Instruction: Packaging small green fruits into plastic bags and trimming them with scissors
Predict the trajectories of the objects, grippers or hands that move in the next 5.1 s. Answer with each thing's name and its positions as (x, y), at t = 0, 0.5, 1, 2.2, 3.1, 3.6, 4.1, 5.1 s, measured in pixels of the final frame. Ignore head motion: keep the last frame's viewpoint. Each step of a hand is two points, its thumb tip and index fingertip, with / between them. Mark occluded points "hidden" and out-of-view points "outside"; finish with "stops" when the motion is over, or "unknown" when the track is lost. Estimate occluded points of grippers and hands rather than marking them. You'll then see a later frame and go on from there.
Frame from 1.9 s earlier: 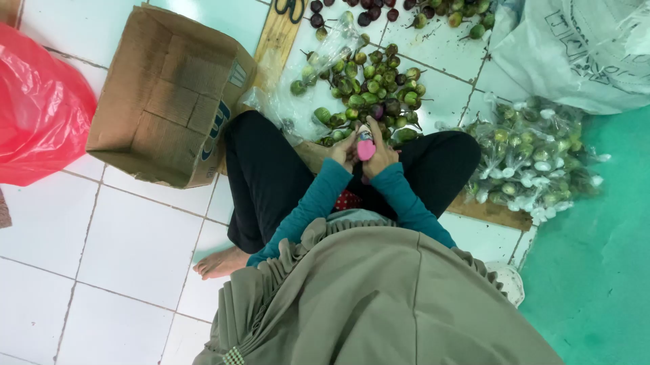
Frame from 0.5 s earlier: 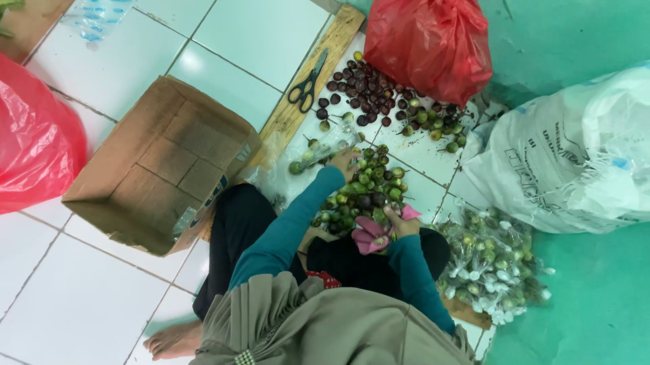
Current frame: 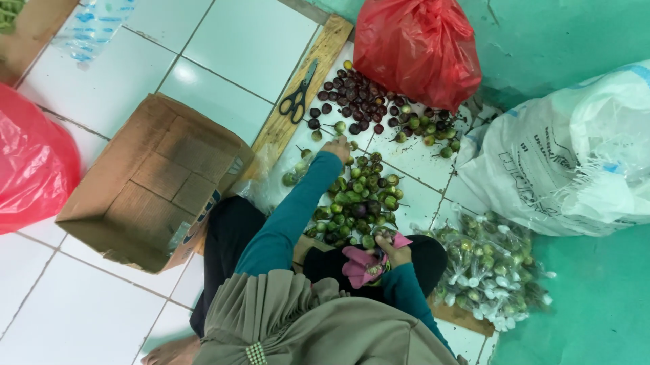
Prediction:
pink patterned cloth: (368, 262) (356, 254) (325, 217) (404, 252) stops
small clear plastic bag of green fruit: (331, 144) (324, 201) (304, 205) (352, 237) (362, 250) (360, 247) (348, 247) (340, 259)
left hand: (344, 151)/(345, 144) (316, 209)/(320, 210) (303, 210)/(302, 207) (349, 256)/(347, 251) (360, 291)/(340, 235) (365, 293)/(350, 242) (342, 262)/(342, 258) (343, 276)/(348, 283)
right hand: (374, 236)/(383, 233) (351, 222)/(361, 222) (305, 200)/(317, 190) (343, 236)/(345, 223) (354, 261)/(364, 252) (374, 253)/(372, 253) (370, 262)/(371, 248) (351, 295)/(389, 267)

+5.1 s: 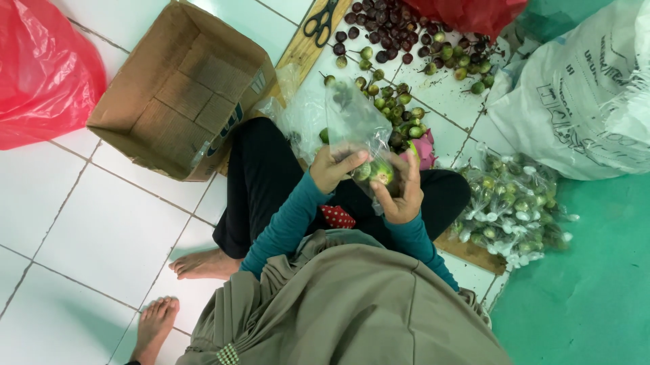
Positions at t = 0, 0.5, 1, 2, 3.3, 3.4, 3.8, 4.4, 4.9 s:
small clear plastic bag of green fruit: (364, 140) (357, 157) (392, 142) (370, 132) (394, 147) (398, 147) (396, 158) (394, 157) (392, 148)
left hand: (368, 149)/(371, 160) (383, 153)/(360, 150) (386, 157)/(388, 154) (374, 154)/(364, 159) (383, 161)/(374, 161) (376, 156)/(371, 155) (386, 162)/(383, 160) (378, 165)/(373, 162) (375, 160)/(375, 157)
right hand: (372, 183)/(412, 152) (378, 183)/(419, 152) (384, 178)/(432, 148) (374, 173)/(407, 148) (396, 152)/(405, 148) (409, 148)/(416, 148) (438, 135)/(444, 133) (410, 132)/(414, 135) (379, 158)/(384, 151)

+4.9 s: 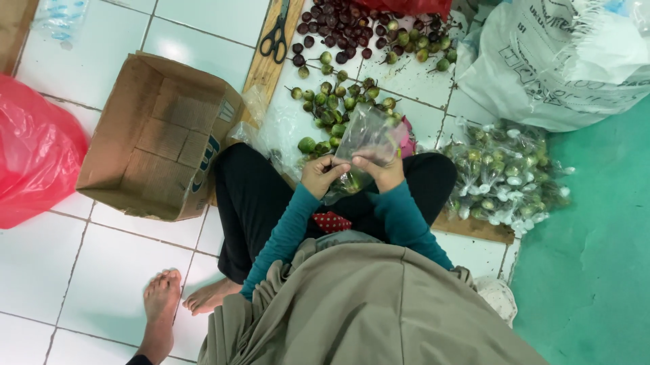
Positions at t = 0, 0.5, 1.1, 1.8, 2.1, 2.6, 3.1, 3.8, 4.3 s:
small clear plastic bag of green fruit: (364, 149) (361, 153) (353, 157) (352, 173) (355, 186) (359, 186) (357, 181) (358, 184) (352, 214)
left hand: (350, 165)/(349, 161) (350, 165)/(350, 161) (353, 165)/(360, 148) (360, 179)/(367, 193) (362, 185)/(359, 200) (364, 186)/(357, 202) (358, 183)/(358, 198) (357, 181)/(355, 197) (362, 219)/(355, 220)
right hand: (352, 162)/(356, 154) (357, 166)/(360, 155) (351, 156)/(352, 154) (366, 173)/(373, 137) (369, 156)/(371, 152) (357, 174)/(360, 161) (402, 146)/(404, 135) (400, 153)/(400, 144) (362, 211)/(359, 201)

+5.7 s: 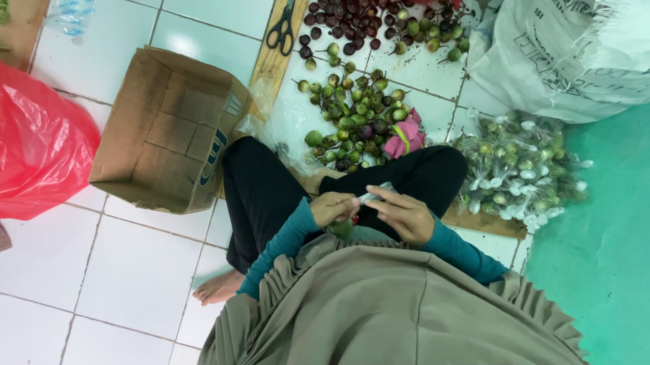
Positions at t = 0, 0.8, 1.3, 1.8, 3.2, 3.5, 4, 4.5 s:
small clear plastic bag of green fruit: (357, 206) (354, 195) (355, 189) (353, 189) (368, 186) (388, 192) (459, 167) (541, 192)
left hand: (357, 200)/(352, 218) (350, 188)/(356, 167) (350, 182)/(353, 181) (355, 183)/(349, 184) (356, 187)/(361, 181) (380, 188)/(383, 182) (446, 198)/(470, 174) (517, 207)/(543, 190)
right hand: (378, 215)/(366, 201) (353, 183)/(352, 179) (357, 189)/(359, 182) (359, 186)/(355, 180) (364, 184)/(379, 156) (383, 182)/(385, 178) (472, 172)/(466, 167) (560, 189)/(556, 182)

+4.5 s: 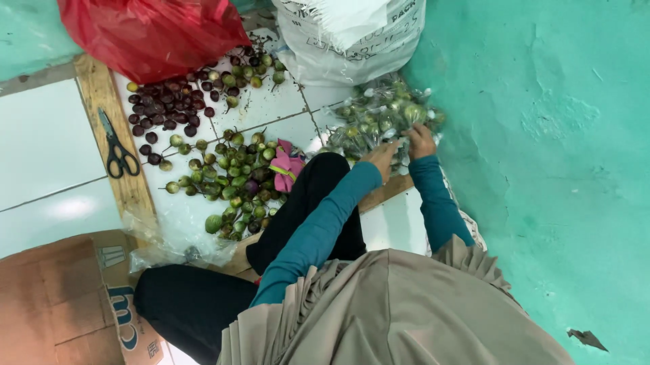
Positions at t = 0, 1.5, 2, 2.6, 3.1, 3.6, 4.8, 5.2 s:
pink patterned cloth: (286, 167) (259, 226) (264, 229) (268, 251) (294, 215) (282, 211) (272, 215) (275, 230)
large round green fruit: (213, 223) (213, 223) (213, 223) (213, 223) (215, 223) (217, 222) (233, 236) (242, 239)
left hand: (392, 167)/(399, 141) (233, 241)/(225, 227) (221, 258)/(214, 255) (231, 247)/(233, 245) (216, 231)/(200, 222) (225, 224)/(191, 210) (230, 244)/(207, 224) (237, 247)/(217, 226)
right hand: (412, 130)/(404, 129) (250, 233)/(243, 231) (229, 235)/(213, 239) (283, 219)/(269, 223) (344, 244)/(330, 246) (326, 248)/(314, 249) (259, 209)/(254, 209) (257, 244)/(252, 229)

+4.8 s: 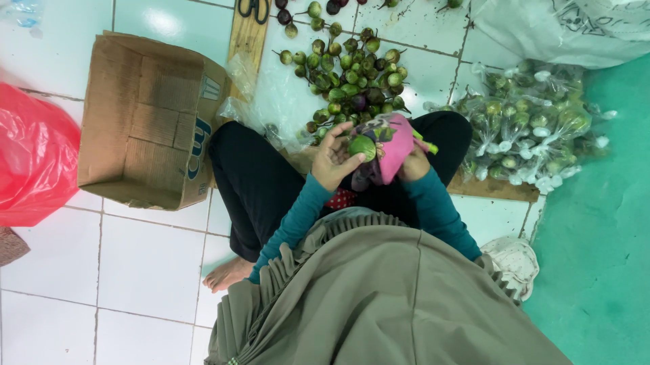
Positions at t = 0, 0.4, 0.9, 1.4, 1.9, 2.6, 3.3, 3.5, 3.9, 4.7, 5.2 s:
pink patterned cloth: (388, 148) (381, 163) (388, 143) (382, 150) (371, 165) (380, 163) (375, 157) (392, 152) (383, 156) (396, 165) (375, 164)
large round green fruit: (362, 148) (366, 156) (365, 147) (359, 146) (361, 157) (369, 154) (360, 145) (359, 144) (365, 161) (366, 164) (358, 158)
left hand: (363, 154)/(349, 122) (365, 161)/(356, 130) (363, 150)/(356, 131) (365, 153)/(355, 131) (368, 163)/(358, 136) (376, 169)/(377, 152) (370, 160)/(354, 129) (360, 151)/(357, 124) (373, 168)/(367, 132) (356, 155)/(367, 141) (347, 145)/(364, 143)
right hand: (398, 137)/(389, 134) (373, 168)/(375, 152) (372, 158)/(378, 143) (394, 107)/(387, 111) (374, 128)/(367, 134) (376, 123)/(373, 132) (377, 121)/(379, 142) (404, 119)/(394, 138) (384, 129)/(383, 129) (412, 131)/(405, 142) (374, 131)/(380, 143)

